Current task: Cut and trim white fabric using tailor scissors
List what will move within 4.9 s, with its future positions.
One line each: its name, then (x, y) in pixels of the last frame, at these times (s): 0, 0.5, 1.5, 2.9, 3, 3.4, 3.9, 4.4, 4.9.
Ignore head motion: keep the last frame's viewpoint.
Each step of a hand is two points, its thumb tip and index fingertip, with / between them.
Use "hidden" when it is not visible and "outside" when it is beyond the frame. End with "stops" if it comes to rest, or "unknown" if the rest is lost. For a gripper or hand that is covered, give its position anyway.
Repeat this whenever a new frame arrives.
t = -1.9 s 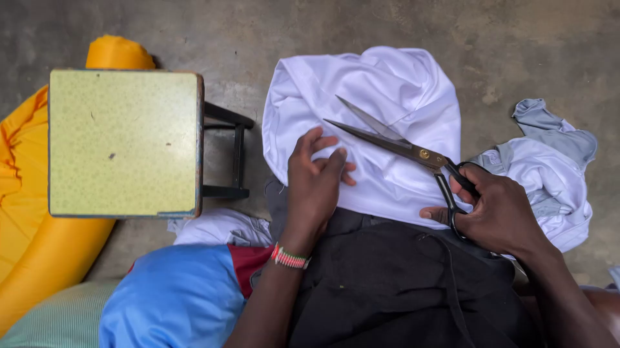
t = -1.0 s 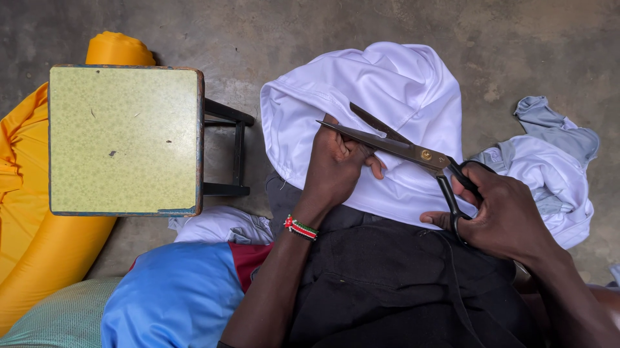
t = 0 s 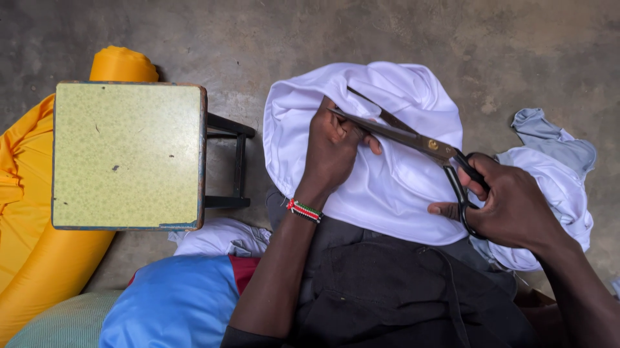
black-handled tailor scissors: (432, 145) (433, 153) (429, 157) (421, 161) (415, 160) (407, 157) (413, 162) (415, 161) (409, 167)
white fabric garment: (376, 147) (379, 146) (376, 150) (370, 149) (370, 149) (367, 147) stops
left hand: (363, 124)/(358, 110) (375, 131)/(359, 120) (376, 146)/(356, 136) (354, 140)/(343, 126) (360, 149)/(345, 133) (369, 155)/(344, 118) (358, 153)/(343, 130) (343, 143)/(334, 137) (335, 161)/(337, 170)
right hand: (432, 212)/(471, 190) (434, 217)/(472, 197) (428, 221)/(468, 198) (419, 226)/(457, 207) (413, 226)/(455, 203) (407, 223)/(448, 204) (411, 229)/(447, 204) (417, 221)/(464, 207) (409, 233)/(452, 207)

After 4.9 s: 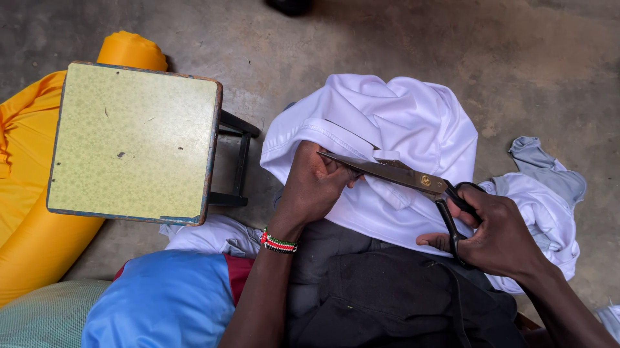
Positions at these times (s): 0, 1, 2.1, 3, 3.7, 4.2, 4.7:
black-handled tailor scissors: (425, 181) (456, 171) (436, 171) (428, 168) stops
white fabric garment: (384, 157) (399, 149) (391, 151) stops
left hand: (356, 168)/(359, 177) (411, 139)/(407, 111) (386, 142)/(374, 126) (387, 152)/(369, 122) (377, 148)/(365, 128) (367, 148)/(353, 120) (356, 136)/(349, 114)
right hand: (420, 245)/(465, 223) (441, 226)/(478, 220) (422, 237)/(464, 219) (418, 234)/(466, 217) (416, 236)/(462, 215) (413, 237)/(457, 215) (420, 231)/(470, 216)

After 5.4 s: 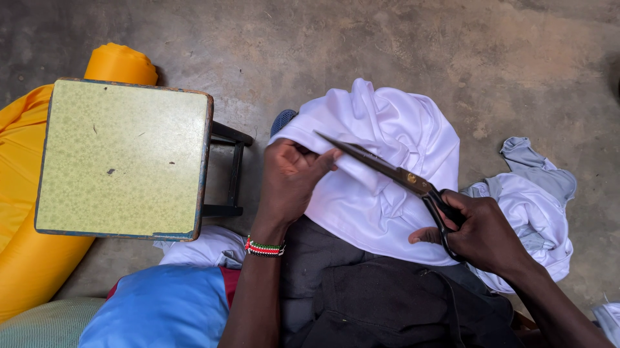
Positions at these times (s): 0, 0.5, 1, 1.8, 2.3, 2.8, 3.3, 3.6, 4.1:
black-handled tailor scissors: (411, 179) (411, 176) (411, 184) (416, 177) (417, 177) (419, 182) (422, 178) (418, 184) (433, 171)
white fabric garment: (380, 164) (381, 165) (385, 163) (390, 162) (393, 160) (393, 159) (393, 160) (394, 160) (404, 151)
left hand: (341, 153)/(332, 135) (358, 167)/(349, 146) (343, 172)/(351, 188) (357, 152)/(344, 140) (373, 166)/(363, 159) (370, 171)/(366, 163) (366, 153)/(356, 143) (371, 174)/(361, 160) (392, 161)/(384, 147)
right hand: (411, 240)/(459, 227) (406, 244)/(449, 219) (409, 251)/(455, 227) (413, 237)/(461, 226) (412, 246)/(453, 222) (411, 254)/(456, 228) (419, 238)/(465, 230) (414, 251)/(460, 230) (417, 239)/(456, 221)

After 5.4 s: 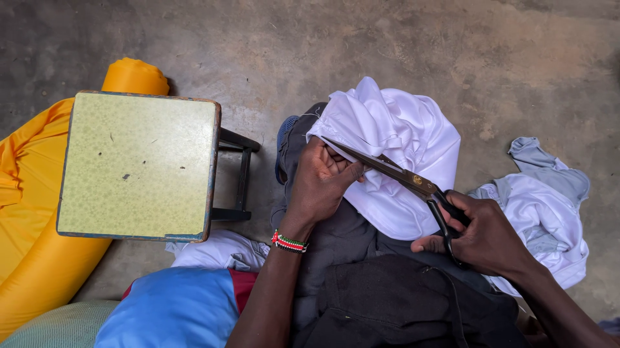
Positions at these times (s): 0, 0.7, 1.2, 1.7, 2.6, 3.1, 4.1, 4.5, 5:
black-handled tailor scissors: (417, 181) (417, 180) (419, 175) (412, 172) (430, 160) (408, 111) (571, 173) (358, 161) (427, 99)
white fabric garment: (393, 153) (393, 153) (393, 152) (394, 151) (389, 153) (374, 150) (363, 160) (370, 178) (360, 167)
left hand: (366, 163)/(350, 140) (367, 168)/(362, 169) (379, 168)/(364, 148) (384, 178)/(357, 166) (381, 173)/(355, 144) (330, 141)/(291, 113) (237, 223)/(246, 212) (253, 195)/(260, 196) (265, 194)/(265, 186)
right hand: (413, 247)/(451, 227) (413, 245)/(454, 218) (415, 235)/(465, 222) (410, 237)/(452, 217) (418, 222)/(451, 216) (407, 168)/(418, 164) (543, 220)/(551, 219) (366, 194)/(386, 185) (447, 149)/(450, 142)

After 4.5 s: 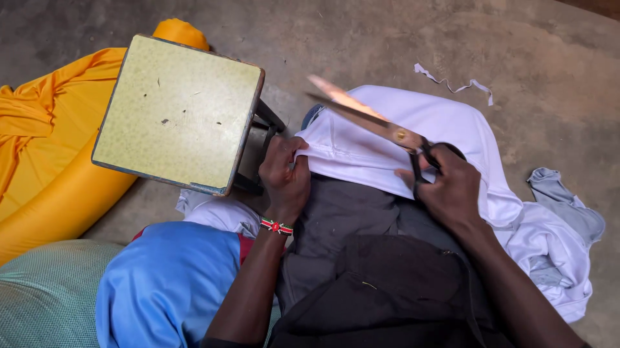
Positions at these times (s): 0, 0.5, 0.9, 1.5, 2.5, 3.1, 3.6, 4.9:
black-handled tailor scissors: (400, 135) (476, 92) (445, 112) (400, 141) (412, 142) (447, 144) (472, 161) (479, 171)
white fabric garment: (412, 150) (399, 144) (490, 171) (402, 141) (401, 145) (418, 149) (415, 154) (422, 154)
left hand: (297, 146)/(305, 147) (304, 151)/(308, 141) (333, 96)/(335, 95) (320, 154)/(330, 131) (362, 165)/(364, 154) (370, 154)/(377, 156) (363, 144)/(366, 148) (357, 147)/(363, 150)
right hand: (401, 169)/(423, 163) (485, 144)/(490, 137) unknown

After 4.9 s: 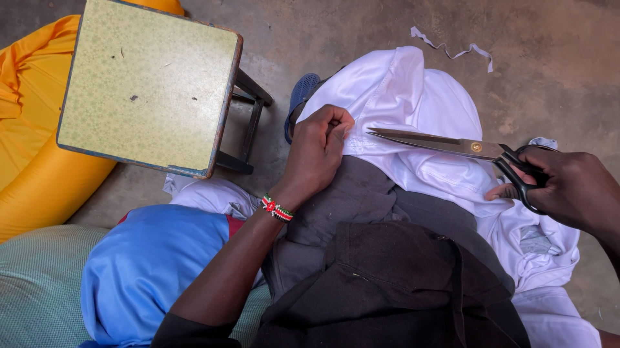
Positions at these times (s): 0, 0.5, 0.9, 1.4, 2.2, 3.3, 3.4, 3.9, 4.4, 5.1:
black-handled tailor scissors: (476, 147) (474, 154) (462, 151) (453, 154) (468, 151) (460, 144) (467, 134) (385, 99) (400, 59) (397, 66)
white fabric garment: (415, 130) (409, 134) (409, 135) (407, 136) (409, 134) (409, 135) (406, 134) (409, 126) (402, 133) (409, 135)
left hand: (343, 126)/(349, 129) (353, 148)/(358, 153) (346, 135)/(351, 142) (346, 137)/(351, 143) (309, 114)/(310, 116) (306, 132)/(312, 133) (282, 132)/(293, 128) (325, 146)/(340, 138) (333, 119)/(338, 97) (341, 94)/(347, 102)
right hand: (491, 196)/(545, 183) (492, 194)/(538, 189) (517, 180)/(530, 186) (496, 189)/(514, 188) (499, 185)/(518, 192) (494, 181)/(525, 186) (475, 184)/(507, 184) (401, 147)/(412, 142) (393, 113)/(406, 115) (393, 120)/(409, 124)

